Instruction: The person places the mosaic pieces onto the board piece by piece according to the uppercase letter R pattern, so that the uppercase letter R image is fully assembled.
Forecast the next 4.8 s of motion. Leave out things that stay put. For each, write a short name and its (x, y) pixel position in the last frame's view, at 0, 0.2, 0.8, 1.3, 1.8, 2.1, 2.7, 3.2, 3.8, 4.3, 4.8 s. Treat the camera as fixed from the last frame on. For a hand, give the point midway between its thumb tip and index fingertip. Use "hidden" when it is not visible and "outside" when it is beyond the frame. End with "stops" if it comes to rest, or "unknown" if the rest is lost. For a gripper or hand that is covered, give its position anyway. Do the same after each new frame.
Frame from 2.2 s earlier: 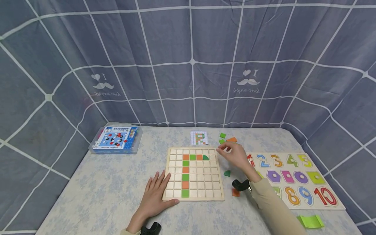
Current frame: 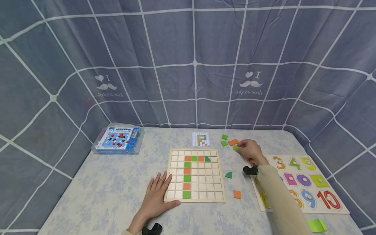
light green square tile: (236, 148) (236, 148) (236, 148) (227, 149) (212, 159) (209, 164) stops
right hand: (235, 148) (235, 149) (236, 148) (227, 149) (212, 159) (208, 163) (207, 164) (207, 164) (207, 165) (208, 165) (219, 166)

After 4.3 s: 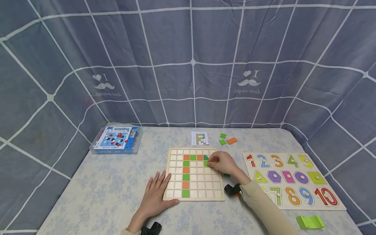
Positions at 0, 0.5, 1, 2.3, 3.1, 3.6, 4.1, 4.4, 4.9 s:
dark green quarter-circle tile: (227, 175) (227, 175) (227, 174) (227, 173) (227, 174) (224, 169) (214, 168) (210, 169) (207, 169)
right hand: (206, 164) (218, 165) (224, 170) (225, 174) (225, 175) (221, 170) (213, 167) (208, 165) (207, 169)

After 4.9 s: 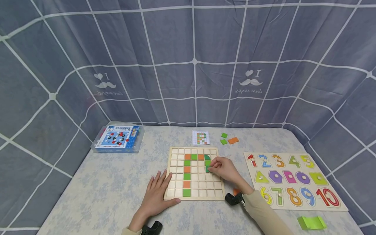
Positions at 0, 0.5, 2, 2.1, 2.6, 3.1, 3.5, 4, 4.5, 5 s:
right hand: (208, 168) (207, 169) (223, 147) (226, 144) (233, 139) (234, 139) (234, 140) (234, 141) (236, 143) (237, 142)

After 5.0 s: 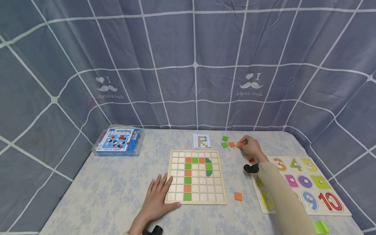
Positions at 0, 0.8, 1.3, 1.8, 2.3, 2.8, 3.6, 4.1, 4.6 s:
orange square tile: (239, 145) (228, 145) (211, 161) (203, 171) stops
right hand: (238, 145) (224, 146) (207, 163) (199, 173) (200, 174) (200, 173) (200, 173) (200, 172) (210, 153)

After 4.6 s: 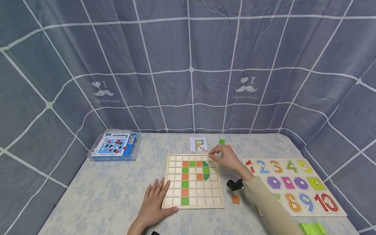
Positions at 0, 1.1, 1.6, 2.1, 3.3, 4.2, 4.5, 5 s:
light green square tile: (222, 141) (222, 141) (221, 141) (221, 141) (222, 138) (197, 169) (193, 175) (192, 176)
right hand: (207, 156) (221, 140) (221, 141) (221, 142) (221, 138) (196, 170) (192, 176) (190, 178)

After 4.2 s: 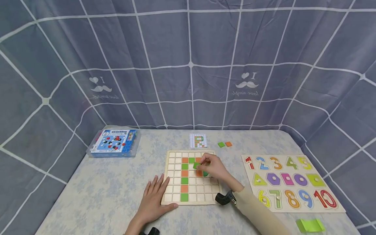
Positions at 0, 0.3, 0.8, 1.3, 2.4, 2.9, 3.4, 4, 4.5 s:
light green square tile: (196, 166) (193, 172) stops
right hand: (196, 167) (192, 173) (190, 174) (190, 173) (190, 174) (193, 173) (210, 177) (229, 189) (230, 192)

